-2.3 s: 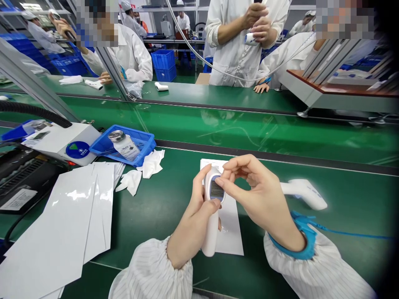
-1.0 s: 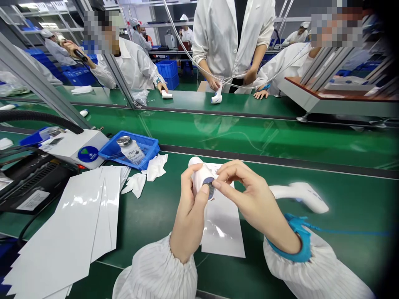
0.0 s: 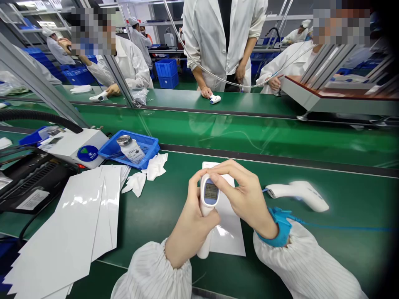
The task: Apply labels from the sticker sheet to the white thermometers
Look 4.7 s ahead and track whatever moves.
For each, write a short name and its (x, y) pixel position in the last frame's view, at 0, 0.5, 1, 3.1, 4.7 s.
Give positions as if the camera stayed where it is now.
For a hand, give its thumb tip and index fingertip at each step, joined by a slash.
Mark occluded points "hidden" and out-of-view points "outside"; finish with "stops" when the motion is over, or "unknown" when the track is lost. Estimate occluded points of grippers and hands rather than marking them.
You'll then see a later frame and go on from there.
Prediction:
white infrared thermometer: (208, 203) (204, 168) (159, 115) stops
white infrared thermometer: (299, 193) (299, 193) (299, 193) outside hidden
left hand: (217, 209)/(208, 171) (218, 208)/(190, 162) (208, 196)/(207, 182) outside unknown
right hand: (211, 176)/(208, 178) (209, 179)/(205, 172) (249, 165)/(252, 157) unknown

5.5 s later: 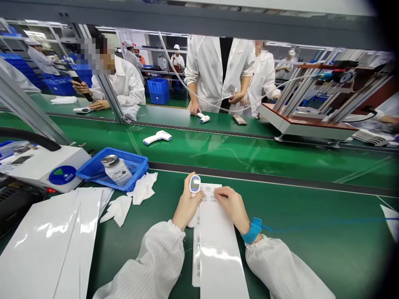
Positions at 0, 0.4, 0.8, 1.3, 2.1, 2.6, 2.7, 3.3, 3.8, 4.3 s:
white infrared thermometer: (195, 194) (197, 195) (207, 233) (216, 246) (217, 245) (217, 246) (217, 247) (218, 248) (215, 243) (225, 231)
left hand: (202, 191)/(195, 174) (204, 192)/(197, 174) (215, 211)/(202, 190) (222, 238)/(207, 210) (220, 248)/(207, 210) (214, 236)/(206, 211) (214, 237)/(207, 211) (214, 238)/(207, 212) (208, 220)/(206, 209) (210, 222)/(207, 208)
right hand: (217, 194)/(212, 195) (215, 197)/(214, 201) (217, 230)/(219, 234) (215, 224)/(215, 228) (215, 222)/(216, 225) (215, 222)/(216, 225) (215, 222)/(216, 225) (215, 221)/(215, 225) (218, 216)/(218, 219) (217, 234)/(223, 224)

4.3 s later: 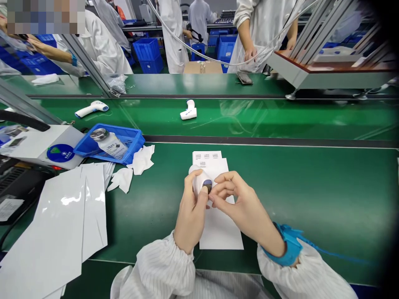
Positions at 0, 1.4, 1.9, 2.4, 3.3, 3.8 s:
white infrared thermometer: (201, 184) (209, 121) (201, 97) stops
white infrared thermometer: (189, 111) (189, 111) (189, 111) (125, 80) (168, 184) (179, 168)
left hand: (203, 184)/(202, 172) (195, 167)/(196, 153) (189, 165)/(193, 159) (185, 155)/(184, 151) (192, 168)/(179, 151) (197, 162)/(187, 147)
right hand: (210, 193)/(216, 184) (217, 138)/(221, 132) (168, 117)/(165, 110) (164, 112)/(166, 108) (213, 199)/(209, 187) (206, 164)/(202, 166)

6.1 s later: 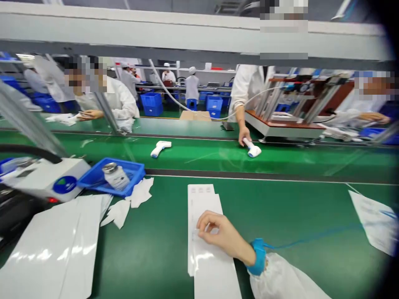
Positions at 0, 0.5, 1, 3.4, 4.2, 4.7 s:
white infrared thermometer: hidden hidden hidden hidden (207, 229) (200, 206)
right hand: (201, 234)/(203, 235) (202, 230)/(205, 233) (210, 259)/(210, 262) (214, 207)/(213, 210) (209, 202)/(210, 205) (209, 204)/(212, 210)

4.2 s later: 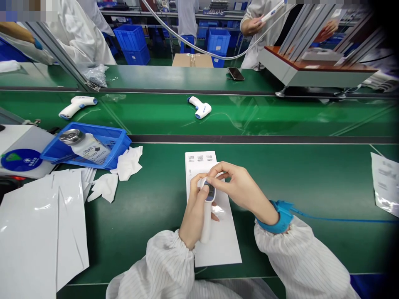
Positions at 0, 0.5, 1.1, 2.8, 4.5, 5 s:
white infrared thermometer: (206, 203) (198, 184) (201, 212) (127, 117) stops
white infrared thermometer: (201, 107) (201, 107) (201, 107) (142, 95) outside outside
glossy white sticker sheet: (220, 219) (220, 219) (220, 219) (220, 219) (31, 260) (28, 243)
left hand: (206, 185)/(207, 176) (200, 183)/(199, 173) (210, 201)/(195, 171) (195, 175)/(190, 159) outside outside
right hand: (209, 177)/(210, 181) (209, 184)/(214, 190) (204, 194)/(206, 176) (152, 109)/(154, 103) (51, 242)/(55, 236) (161, 214)/(161, 210)

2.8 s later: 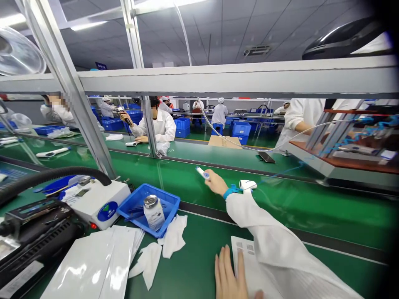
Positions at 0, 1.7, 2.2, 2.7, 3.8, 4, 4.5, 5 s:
white infrared thermometer: (204, 174) hidden hidden hidden outside outside outside outside
glossy white sticker sheet: (254, 278) outside outside stops
right hand: (203, 181)/(204, 176) outside outside outside outside outside outside outside

